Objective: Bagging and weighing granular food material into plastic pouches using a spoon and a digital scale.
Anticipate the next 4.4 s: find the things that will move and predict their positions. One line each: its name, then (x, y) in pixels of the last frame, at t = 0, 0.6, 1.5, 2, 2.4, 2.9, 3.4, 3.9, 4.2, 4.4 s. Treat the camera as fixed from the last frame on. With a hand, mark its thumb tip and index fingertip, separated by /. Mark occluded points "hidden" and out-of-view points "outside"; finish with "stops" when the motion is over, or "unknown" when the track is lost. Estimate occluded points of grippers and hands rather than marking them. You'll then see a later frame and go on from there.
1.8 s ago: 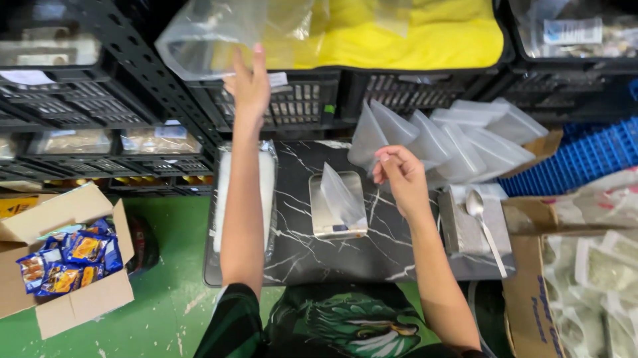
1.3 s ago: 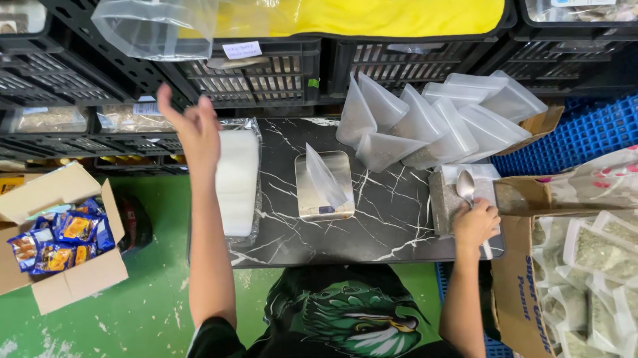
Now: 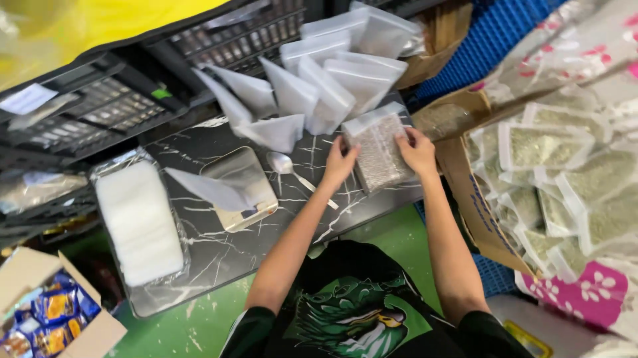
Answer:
large clear bag of seeds: (380, 151) (381, 160) (345, 211) (219, 285) (156, 291) (167, 282) (166, 289) (175, 289) stops
frosted zip pouch: (214, 190) (214, 190) (214, 190) (214, 190) (214, 190) (210, 183) (154, 151) (152, 143) stops
left hand: (359, 144)/(341, 135) (348, 136)/(350, 137) (324, 197)/(328, 200) (195, 286)/(200, 283) (137, 299)/(143, 298) (163, 299)/(158, 299) (172, 329)/(159, 298) (109, 355)/(123, 282) (104, 312)/(92, 281) (128, 305)/(123, 282)
right hand: (399, 133)/(403, 129) (394, 136)/(397, 129) (370, 180)/(362, 188) (234, 245)/(246, 253) (171, 256)/(176, 264) (210, 186)/(211, 176) (154, 140)/(150, 144) (146, 147)/(117, 132) (230, 163)/(224, 163) (303, 187)/(306, 179)

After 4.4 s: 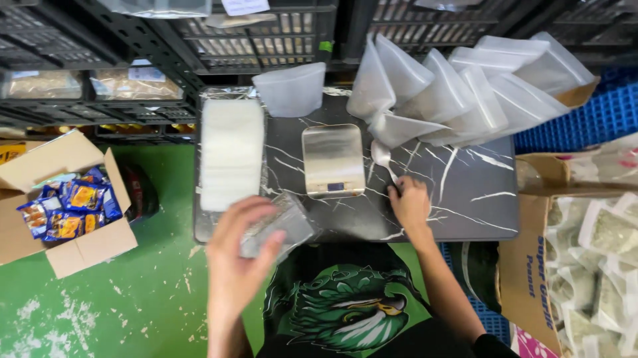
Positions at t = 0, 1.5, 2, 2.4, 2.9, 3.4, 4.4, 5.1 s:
metal spoon: (389, 169) (408, 99) (417, 96) (417, 111) (327, 151) (329, 161) (326, 201) (325, 209)
silver digital scale: (333, 160) (333, 160) (333, 160) (333, 160) (332, 160) (342, 163) (350, 185) (351, 203)
left hand: (283, 232)/(278, 209) (389, 98)/(408, 98) (393, 94)/(407, 94) (404, 105)/(413, 100) (331, 168)/(324, 156) (329, 176)/(324, 169) (330, 209)/(322, 192) (331, 214)/(326, 207)
right hand: (393, 185)/(399, 179) (389, 175)/(398, 154) (373, 186)/(374, 160) (419, 201)/(439, 183) (360, 168)/(361, 160) (359, 168)/(360, 162) (358, 182)/(370, 163) (412, 110)/(425, 103)

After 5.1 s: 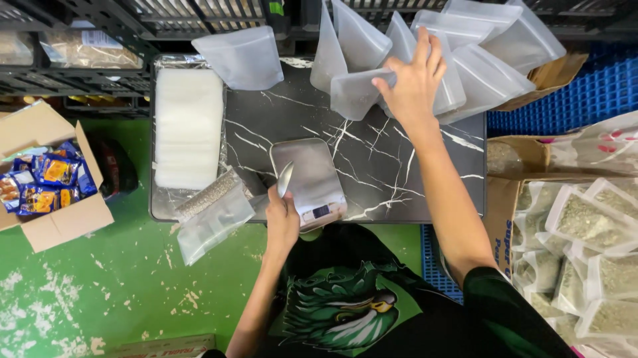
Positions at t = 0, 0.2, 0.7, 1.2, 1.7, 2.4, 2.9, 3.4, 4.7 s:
metal spoon: (283, 189) (285, 186) (288, 173) (360, 154) (347, 145) (385, 101) (386, 111) (327, 136) (431, 179)
silver digital scale: (308, 183) (313, 182) (324, 173) (404, 166) stops
frosted zip pouch: (356, 93) (357, 89) (413, 147) (487, 139) (476, 146) stops
frosted zip pouch: (401, 45) (400, 45) (442, 99) (521, 123) (529, 131) (521, 83) (526, 64) (534, 70) (534, 70)
frosted zip pouch: (328, 55) (328, 55) (328, 55) (328, 55) (328, 55) (328, 55) (328, 55) (329, 47) (493, 178)
frosted zip pouch: (361, 38) (361, 38) (361, 38) (361, 38) (361, 38) (361, 38) (361, 38) (357, 24) (527, 157)
left hand: (287, 194)/(283, 186) (289, 190)/(286, 187) (298, 181)/(293, 171) (369, 165)/(374, 162) (358, 157)/(362, 149) (401, 110)/(394, 83) (397, 122)/(394, 96) (342, 139)/(356, 140) (434, 192)/(442, 171)
right hand: (375, 85)/(389, 77) (377, 73)/(388, 70) (459, 138)/(469, 152) (512, 150)/(514, 157) (509, 148)/(532, 132) (529, 70)/(520, 66) (535, 55)/(532, 38) (326, 61)/(347, 53) (522, 176)/(514, 181)

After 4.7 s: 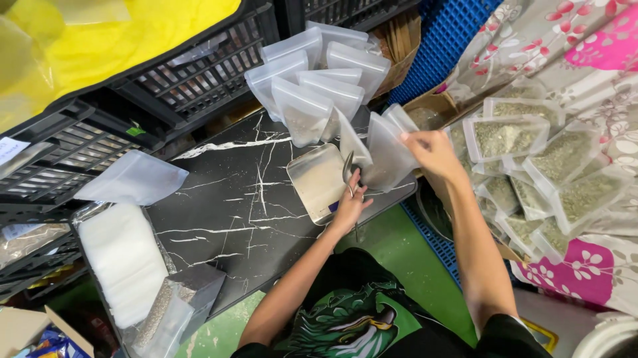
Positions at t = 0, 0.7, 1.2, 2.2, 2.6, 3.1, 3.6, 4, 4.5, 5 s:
metal spoon: (350, 181) (352, 188) (349, 189) (256, 204) (210, 246) (205, 261) (205, 261) (181, 254) (250, 189) (260, 190)
silver digital scale: (321, 183) (321, 183) (321, 183) (285, 192) (223, 240) (213, 245) (214, 247) (193, 238) (281, 184) (292, 187)
frosted zip pouch: (387, 154) (389, 143) (388, 152) (396, 144) stops
frosted zip pouch: (402, 123) (383, 106) stops
left hand: (358, 190)/(354, 169) (364, 196)/(358, 173) (359, 193)/(352, 174) (277, 205)/(274, 209) (234, 249)/(229, 259) (227, 262)/(225, 273) (228, 261)/(227, 274) (211, 254)/(208, 267) (268, 192)/(269, 197) (279, 200)/(270, 198)
right hand: (405, 140)/(404, 147) (389, 120)/(387, 84) (406, 154)/(397, 143) (314, 188)/(318, 173) (244, 188)/(237, 168) (220, 181)/(209, 160) (241, 161)/(232, 140) (248, 169)/(235, 151) (293, 241)/(277, 234) (319, 248)/(312, 231)

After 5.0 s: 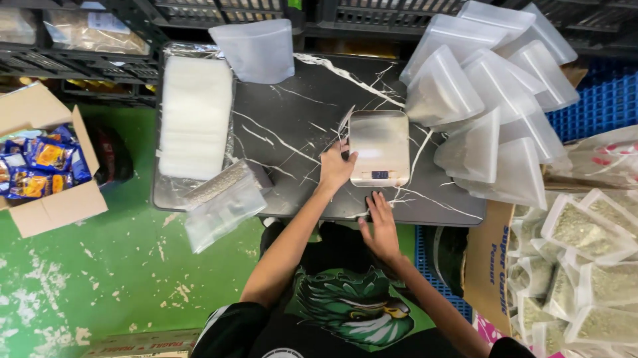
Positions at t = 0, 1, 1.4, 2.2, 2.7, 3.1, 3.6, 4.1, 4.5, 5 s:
metal spoon: (343, 131) (237, 170) (211, 186) (188, 186) (206, 190) (207, 184) (125, 215) (233, 85) (285, 32) (206, 168)
large clear bag of seeds: (225, 201) (235, 187) (202, 191) (199, 187) (216, 191) (225, 187) (154, 215) (231, 104) (270, 63) (267, 63)
frosted zip pouch: (255, 51) (255, 51) (255, 51) (251, 50) (364, 52) (354, 54) stops
left hand: (355, 152)/(345, 144) (231, 208)/(222, 188) (196, 197)/(198, 194) (178, 200)/(179, 203) (197, 202)/(195, 207) (200, 195)/(197, 206) (129, 226)/(135, 234) (198, 91)/(196, 106) (259, 38)/(256, 39) (203, 155)/(210, 149)
right hand: (364, 216)/(369, 198) (289, 156)/(309, 129) (308, 98)/(321, 77) (281, 41)/(284, 35) (395, 69)/(393, 63) (348, 111)/(356, 94) (248, 104)/(248, 77) (289, 136)/(298, 110) (262, 153)/(268, 126) (273, 166)/(289, 141)

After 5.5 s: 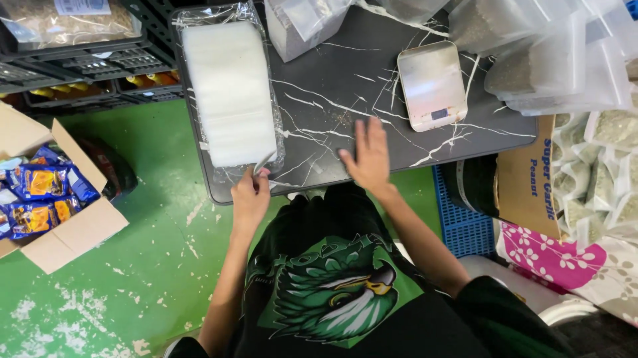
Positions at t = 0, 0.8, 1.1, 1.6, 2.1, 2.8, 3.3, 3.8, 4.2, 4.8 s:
metal spoon: (259, 169) (279, 167) (265, 182) (230, 86) (234, 96) stops
left hand: (264, 175)/(269, 176) (284, 176)/(291, 179) (270, 190)/(282, 194) (232, 96)/(232, 94) (300, 207)/(309, 202) (314, 179)/(333, 170) (304, 177)/(326, 171) (294, 171)/(320, 170) (295, 172)/(320, 170) (295, 174)/(315, 173)
right hand: (341, 150)/(359, 119) (322, 149)/(348, 120) (325, 119)/(339, 84) (318, 148)/(310, 106) (308, 155)/(283, 125) (331, 155)/(328, 124) (308, 162)/(317, 131) (302, 128)/(303, 98) (331, 151)/(335, 122) (307, 169)/(311, 134)

